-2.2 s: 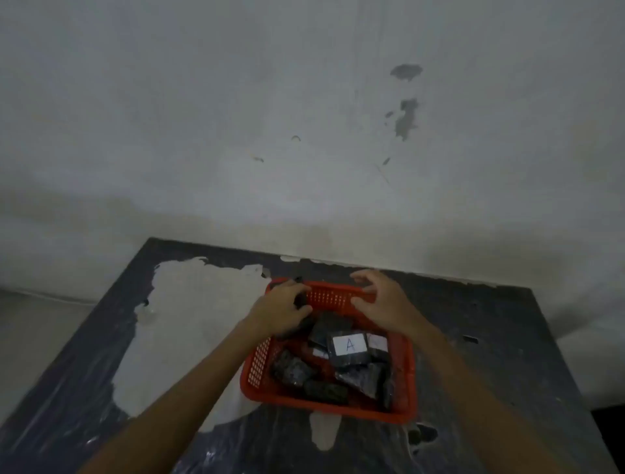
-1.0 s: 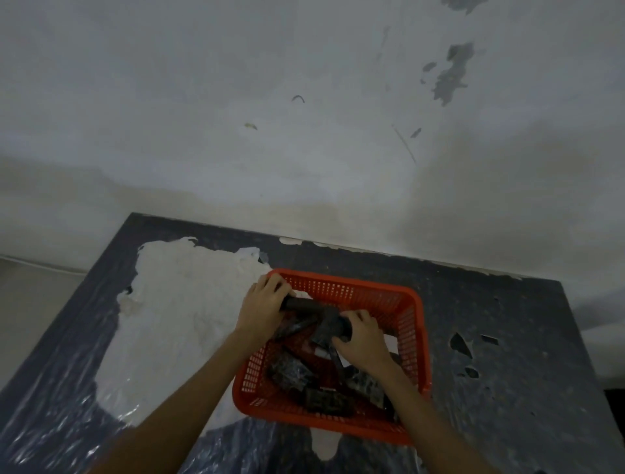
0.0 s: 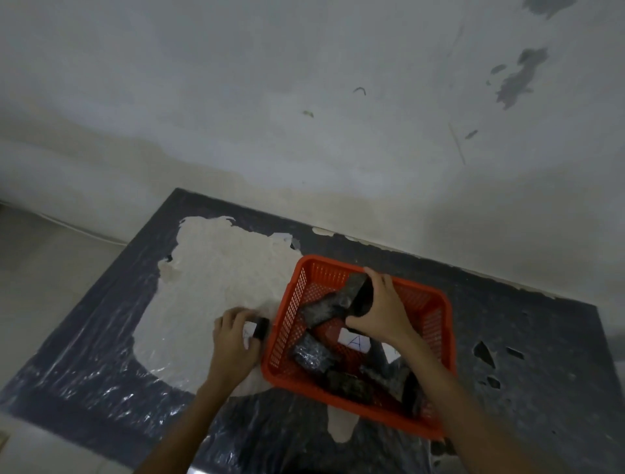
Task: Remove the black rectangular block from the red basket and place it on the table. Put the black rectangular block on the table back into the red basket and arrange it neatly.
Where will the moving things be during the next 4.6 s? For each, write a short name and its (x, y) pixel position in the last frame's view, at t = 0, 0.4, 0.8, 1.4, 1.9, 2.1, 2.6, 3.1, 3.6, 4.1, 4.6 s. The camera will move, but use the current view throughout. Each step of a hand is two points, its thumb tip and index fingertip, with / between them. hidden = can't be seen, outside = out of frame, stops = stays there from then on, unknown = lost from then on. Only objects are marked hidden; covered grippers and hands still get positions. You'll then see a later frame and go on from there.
flat black block with A label: (253, 330) (244, 340) stops
square black block with bold A label: (355, 294) (329, 289) (248, 263) (252, 287) stops
slim black block with A label: (320, 311) (319, 311) (318, 311) (314, 306) (203, 329) (200, 348) (191, 361) (198, 355) stops
shiny wrapped black block with A label: (313, 354) (313, 354) (313, 354) (313, 354) (313, 354) (313, 354) (313, 354) (325, 358) (329, 318) (324, 303) (324, 304)
small black block with small A label: (349, 386) (349, 386) (349, 386) (349, 386) (349, 386) (349, 386) (349, 386) (349, 386) (344, 383) (346, 380) (332, 354)
left hand: (262, 333)/(258, 313) (332, 321)/(320, 268) (256, 286)/(227, 254) (302, 303)/(298, 283) (198, 336)/(177, 317) (195, 360)/(179, 349) (241, 359)/(226, 328) (311, 367)/(327, 342) (326, 327)/(330, 310) (323, 345)/(326, 300) (337, 348)/(332, 340)
right hand: (343, 318)/(362, 268) (332, 312)/(336, 263) (332, 327)/(322, 292) (329, 300)/(322, 298) (310, 324)/(304, 314) (329, 356)/(320, 346) (353, 376)/(344, 366) (356, 375)/(353, 368) (358, 373)/(354, 366) (346, 386)/(344, 367) (341, 356)/(338, 344)

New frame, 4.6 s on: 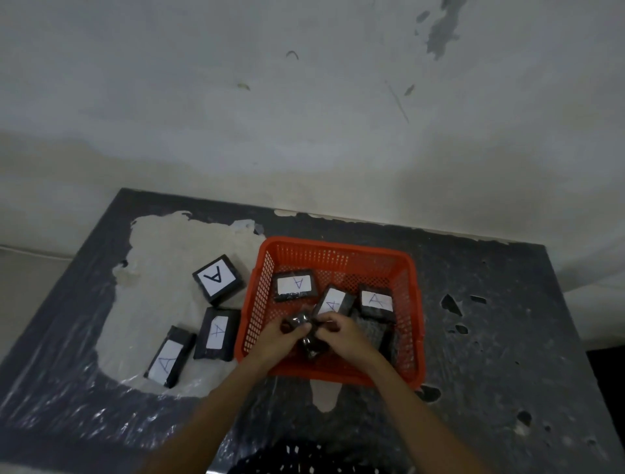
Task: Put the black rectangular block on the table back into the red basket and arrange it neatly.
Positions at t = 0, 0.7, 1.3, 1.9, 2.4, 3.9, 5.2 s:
small black block with small A label: (307, 330) (295, 336) (304, 339) (291, 336) (281, 333) stops
black block with A label: (333, 304) (333, 304) (333, 304) (333, 304) (333, 304) (333, 304) (343, 289)
large wrapped black block with A label: (371, 333) (357, 332) (362, 321) (332, 347) (334, 345) (325, 342) (325, 342)
thin black block with A label: (388, 344) (388, 344) (388, 344) (388, 353) (388, 359) (375, 337) (371, 349)
left hand: (310, 323)/(305, 317) (289, 336)/(290, 326) (308, 346)/(312, 318) (302, 331)/(309, 312) (315, 338)/(337, 320) (372, 326)/(377, 317) (327, 293)/(337, 269)
right hand: (315, 330)/(311, 319) (360, 336)/(365, 315) (369, 329)/(363, 330) (345, 339)/(335, 330) (389, 342)/(382, 345) (397, 311)/(397, 290) (348, 313)/(346, 275)

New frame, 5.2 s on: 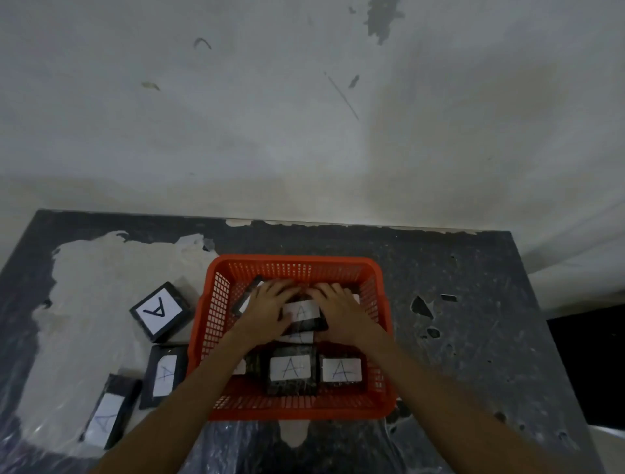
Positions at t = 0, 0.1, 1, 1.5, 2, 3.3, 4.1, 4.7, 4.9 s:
square black block with bold A label: (161, 312) (161, 312) (161, 312) (161, 312) (161, 312) (161, 312) (161, 312) (170, 307) (171, 304)
small black block with small A label: (245, 366) (245, 366) (245, 366) (245, 366) (245, 366) (254, 322) (240, 322) stops
black block with A label: (303, 313) (299, 314) (300, 299) stops
black block with A label: (353, 298) (353, 298) (353, 298) (338, 302) stops
large wrapped black block with A label: (292, 369) (292, 369) (292, 369) (292, 369) (292, 369) (292, 335) (295, 335) (288, 344) (288, 344)
thin black block with A label: (342, 370) (342, 370) (342, 370) (342, 370) (342, 370) (342, 370) (332, 330) (338, 333) (338, 333)
left hand: (288, 313)/(298, 285) (267, 306)/(281, 281) (258, 309)/(256, 277) (282, 315)/(284, 286) (270, 319)/(277, 294) (251, 327)/(258, 307) (282, 362)/(291, 331) (178, 317)/(152, 283) (180, 330)/(155, 285)
right hand: (313, 334)/(308, 290) (312, 333)/(305, 291) (314, 319)/(308, 280) (340, 313)/(330, 280) (291, 367)/(285, 327) (318, 359)/(308, 322) (342, 328)/(329, 308) (310, 364)/(308, 331) (312, 365)/(311, 333)

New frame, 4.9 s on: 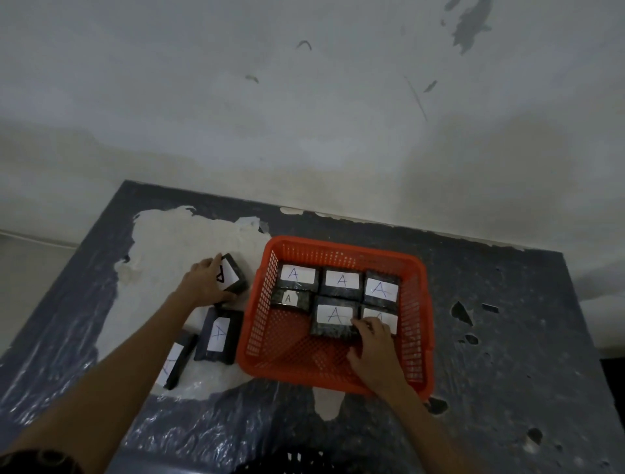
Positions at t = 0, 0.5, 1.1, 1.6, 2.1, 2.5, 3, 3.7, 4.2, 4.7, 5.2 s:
flat black block with A label: (219, 335) (219, 335) (229, 326) (223, 330) (216, 301) (310, 319) (376, 363) stops
square black block with bold A label: (228, 274) (242, 268) (292, 329) (279, 337) (279, 343) stops
left hand: (234, 297)/(216, 255) (253, 265)/(226, 254) (244, 324)/(234, 305) (248, 347)/(211, 313) (240, 303)/(193, 280) (284, 316)/(281, 319) (322, 343)/(334, 328) (319, 334)/(336, 308) (321, 336)/(335, 310) (339, 339)/(341, 310) (358, 350)/(352, 309)
right hand: (352, 346)/(353, 318) (268, 325)/(280, 275) (297, 313)/(292, 298) (284, 322)/(289, 302) (241, 342)/(245, 300) (312, 320)/(311, 301) (385, 353)/(382, 342) (365, 375)/(364, 329) (371, 354)/(372, 341) (371, 345)/(378, 336) (361, 367)/(376, 346)

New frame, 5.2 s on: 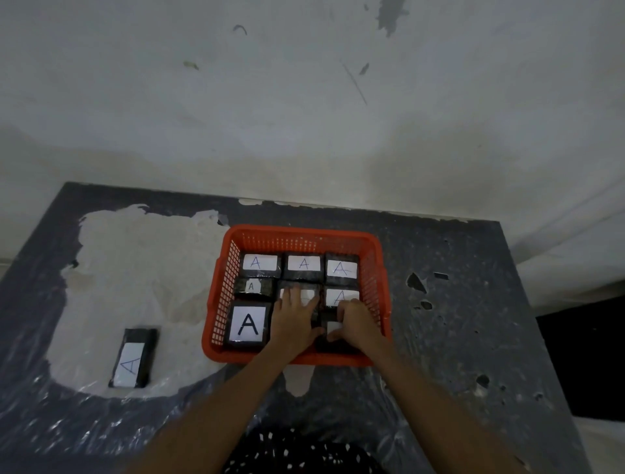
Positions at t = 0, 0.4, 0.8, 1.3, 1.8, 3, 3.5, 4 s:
slim black block with A label: (133, 359) (133, 359) (133, 359) (156, 344) (158, 319) (287, 338) (292, 341) (292, 341)
left hand: (323, 327)/(315, 289) (297, 325)/(306, 297) (196, 327)/(190, 310) (162, 361)/(131, 339) (142, 328)/(140, 310) (262, 329)/(270, 314) (227, 311)/(225, 294) (234, 320)/(218, 284)
right hand: (327, 342)/(339, 320) (329, 339)/(335, 321) (308, 332)/(304, 327) (303, 329)/(299, 324) (252, 323)/(245, 299) (303, 339)/(298, 315) (373, 308)/(377, 281) (370, 319)/(373, 286)

